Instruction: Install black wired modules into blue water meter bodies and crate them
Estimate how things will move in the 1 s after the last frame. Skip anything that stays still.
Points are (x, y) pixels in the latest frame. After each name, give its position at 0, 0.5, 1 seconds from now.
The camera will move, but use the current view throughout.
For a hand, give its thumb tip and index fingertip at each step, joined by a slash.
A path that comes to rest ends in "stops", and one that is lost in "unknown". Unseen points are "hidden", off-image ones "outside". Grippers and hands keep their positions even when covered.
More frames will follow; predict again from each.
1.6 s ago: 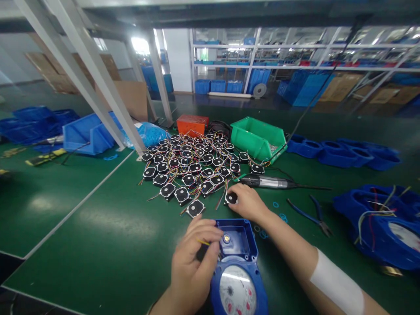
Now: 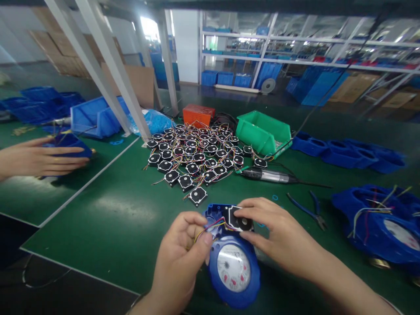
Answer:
left hand: (210, 231)/(204, 224) (209, 226)/(207, 221) (205, 209)/(206, 203)
right hand: (243, 229)/(233, 216) (238, 229)/(227, 220) (259, 184)/(254, 181)

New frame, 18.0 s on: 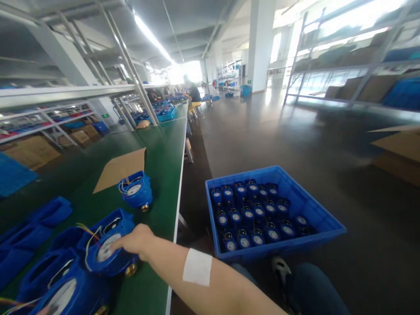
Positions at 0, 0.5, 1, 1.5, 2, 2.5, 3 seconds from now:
blue water meter body: hidden hidden (225, 230) (232, 216) (223, 210) stops
blue water meter body: (110, 245) (118, 278) (253, 220) (245, 219) (234, 214) stops
right hand: (102, 239)/(118, 239) (125, 304)/(140, 282) (267, 209)/(256, 207) (246, 212)/(245, 214) (234, 208)/(234, 210) stops

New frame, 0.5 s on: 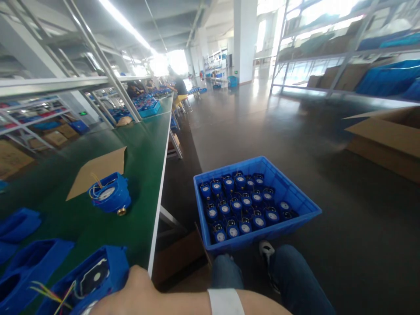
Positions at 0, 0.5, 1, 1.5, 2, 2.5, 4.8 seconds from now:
blue water meter body: hidden (203, 226) (219, 211) (211, 205) (211, 204) (211, 204) hidden
blue water meter body: (89, 287) (242, 192) (230, 198) (222, 196) (222, 196) (222, 196) hidden
blue water meter body: (110, 194) (110, 194) hidden hidden hidden hidden (178, 169)
right hand: outside/(108, 289) (243, 200)/(235, 198) (232, 203)/(232, 205) (222, 199)/(223, 201) (222, 201)/(225, 200) (221, 200)/(225, 201) (184, 171)/(180, 169)

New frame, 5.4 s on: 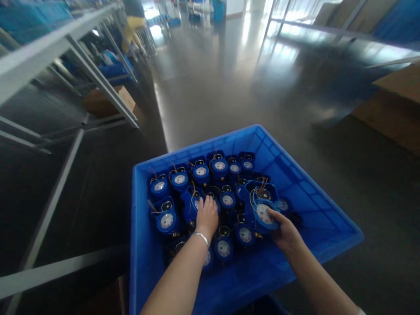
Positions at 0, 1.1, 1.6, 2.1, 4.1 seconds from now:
blue water meter body: (195, 203) (182, 203) (174, 238) hidden hidden
blue water meter body: (264, 208) hidden (203, 219) hidden hidden
left hand: (214, 212)/(215, 200) (198, 218)/(186, 201) outside unknown

